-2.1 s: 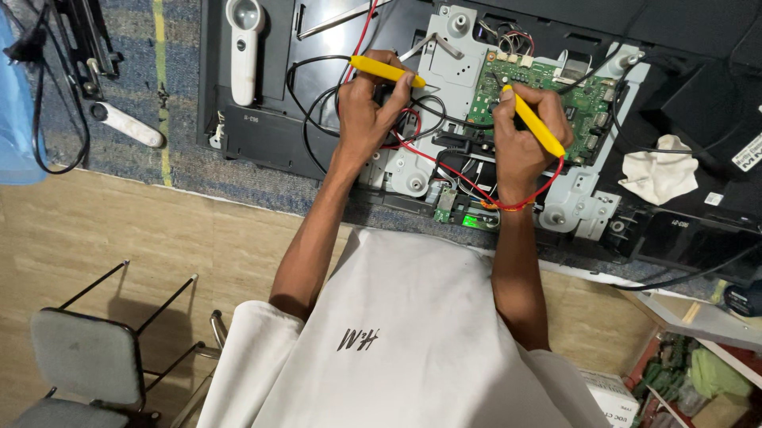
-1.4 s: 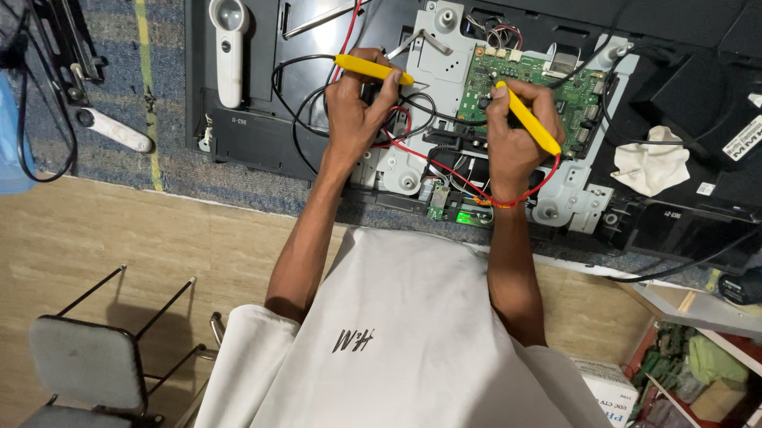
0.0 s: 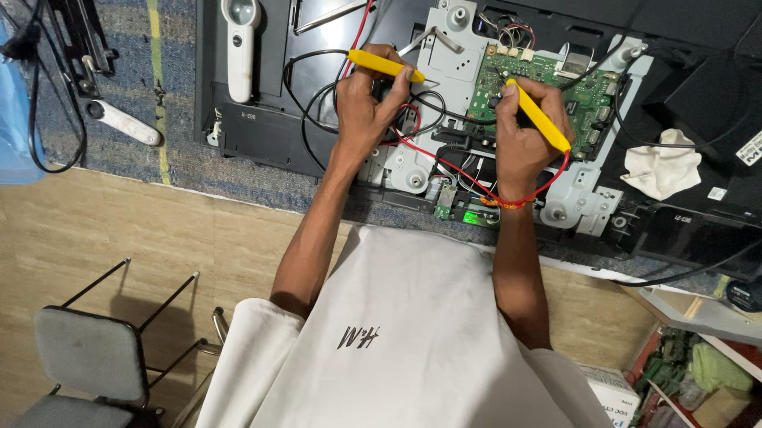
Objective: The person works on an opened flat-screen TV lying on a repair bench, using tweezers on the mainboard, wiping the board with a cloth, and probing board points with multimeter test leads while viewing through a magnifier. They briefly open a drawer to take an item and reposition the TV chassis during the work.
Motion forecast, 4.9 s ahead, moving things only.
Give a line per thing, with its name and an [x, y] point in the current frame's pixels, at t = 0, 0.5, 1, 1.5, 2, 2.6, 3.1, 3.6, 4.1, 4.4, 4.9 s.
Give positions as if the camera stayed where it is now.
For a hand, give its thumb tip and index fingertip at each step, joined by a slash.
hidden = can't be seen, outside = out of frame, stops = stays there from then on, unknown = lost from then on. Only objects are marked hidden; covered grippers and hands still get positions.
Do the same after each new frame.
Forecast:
yellow test probe with black lead: [386, 65] [386, 66] [387, 65] [387, 65] [388, 65] [388, 65] [388, 66] [386, 67] [381, 80] [376, 91] [374, 94]
yellow test probe with red lead: [538, 115] [534, 117] [538, 114] [539, 113] [540, 112] [539, 113] [539, 113] [539, 116] [538, 130] [542, 135] [546, 137]
left hand: [409, 69]/[399, 58] [410, 70]/[397, 55] [409, 71]/[397, 55] [410, 70]/[397, 57] [411, 70]/[400, 57] [411, 70]/[397, 55] [411, 69]/[398, 55] [410, 71]/[397, 57] [404, 81]/[396, 72] [403, 88]/[390, 82] [401, 92]/[389, 86]
right hand: [513, 87]/[521, 84] [510, 88]/[519, 85] [513, 86]/[520, 86] [513, 85]/[519, 87] [513, 84]/[519, 86] [513, 86]/[519, 87] [513, 86]/[519, 87] [513, 87]/[519, 87] [512, 98]/[518, 95] stops

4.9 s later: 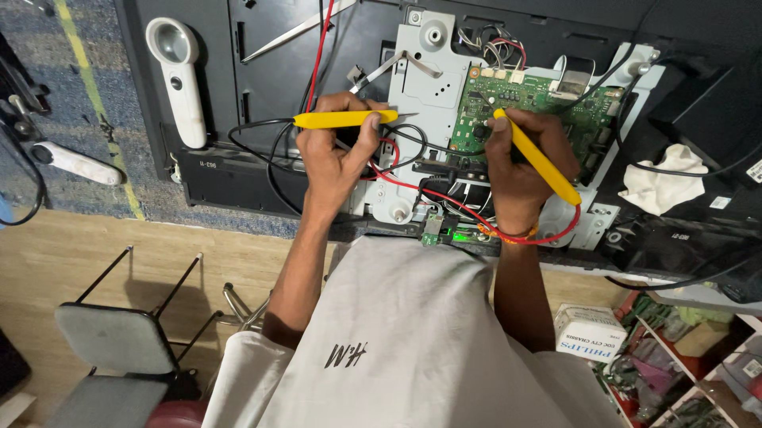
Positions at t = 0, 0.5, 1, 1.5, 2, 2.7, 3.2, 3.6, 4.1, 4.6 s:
yellow test probe with red lead: [538, 157] [536, 156] [535, 155] [534, 153] [535, 151] [541, 162] [535, 161] [532, 156] [533, 152] [555, 131]
right hand: [502, 117]/[511, 114] [499, 115]/[510, 114] [498, 114]/[510, 114] [500, 113]/[510, 113] [501, 111]/[510, 113] [516, 120]/[522, 117] [503, 120]/[514, 115] [497, 118]/[507, 114] [501, 118]/[509, 113] [511, 101]/[518, 101]

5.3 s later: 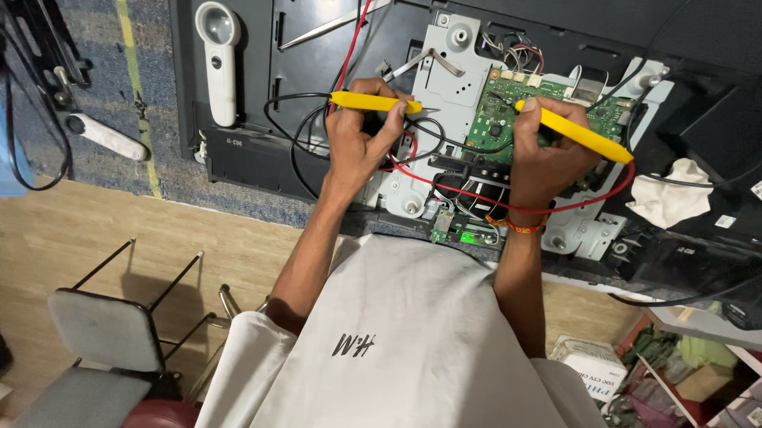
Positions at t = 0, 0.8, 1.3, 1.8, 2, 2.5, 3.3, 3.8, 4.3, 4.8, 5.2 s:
yellow test probe with black lead: [375, 102] [375, 103] [375, 103] [375, 103] [375, 103] [375, 103] [355, 106] [343, 112] [342, 122] [354, 127] [362, 115]
yellow test probe with red lead: [574, 131] [575, 133] [573, 134] [573, 133] [572, 132] [581, 150] [568, 174] [570, 186] [575, 195] [578, 189] [556, 187]
left hand: [402, 103]/[392, 95] [403, 104]/[391, 95] [402, 103]/[392, 96] [403, 103]/[393, 98] [402, 104]/[392, 95] [403, 103]/[392, 96] [381, 106]/[371, 102] [371, 111]/[359, 108] [371, 124]/[356, 118] [383, 131]/[368, 122] [388, 117]/[377, 106]
right hand: [531, 103]/[538, 104] [531, 103]/[537, 106] [531, 104]/[536, 106] [531, 105]/[535, 106] [531, 105]/[536, 105] [552, 114]/[555, 116] [548, 134]/[554, 127] [549, 149]/[555, 140] [550, 160]/[559, 152] [551, 158]/[561, 147] [534, 146]/[550, 138]

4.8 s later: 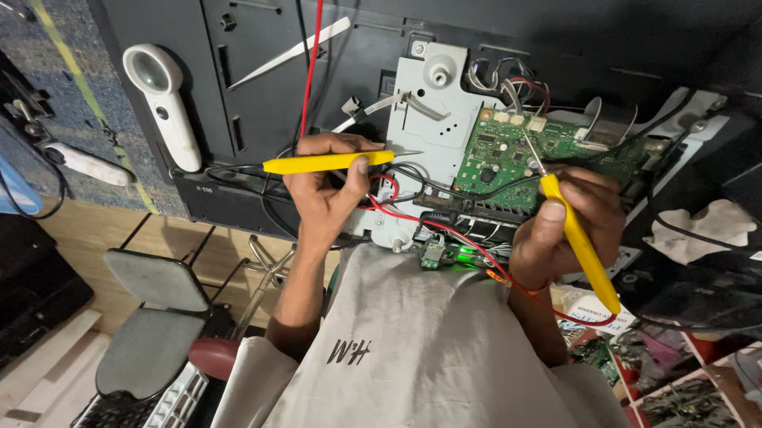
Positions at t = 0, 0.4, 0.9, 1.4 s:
yellow test probe with black lead: [330, 162] [339, 143] [366, 152] [334, 116]
yellow test probe with red lead: [580, 244] [557, 232] [468, 229] [383, 184]
left hand: [364, 158]/[347, 149] [370, 141]/[356, 128] [391, 154]/[380, 143] [333, 153]/[348, 115]
right hand: [553, 203]/[568, 186] [536, 182]/[556, 174] [452, 201]/[459, 193] [387, 193]/[382, 166]

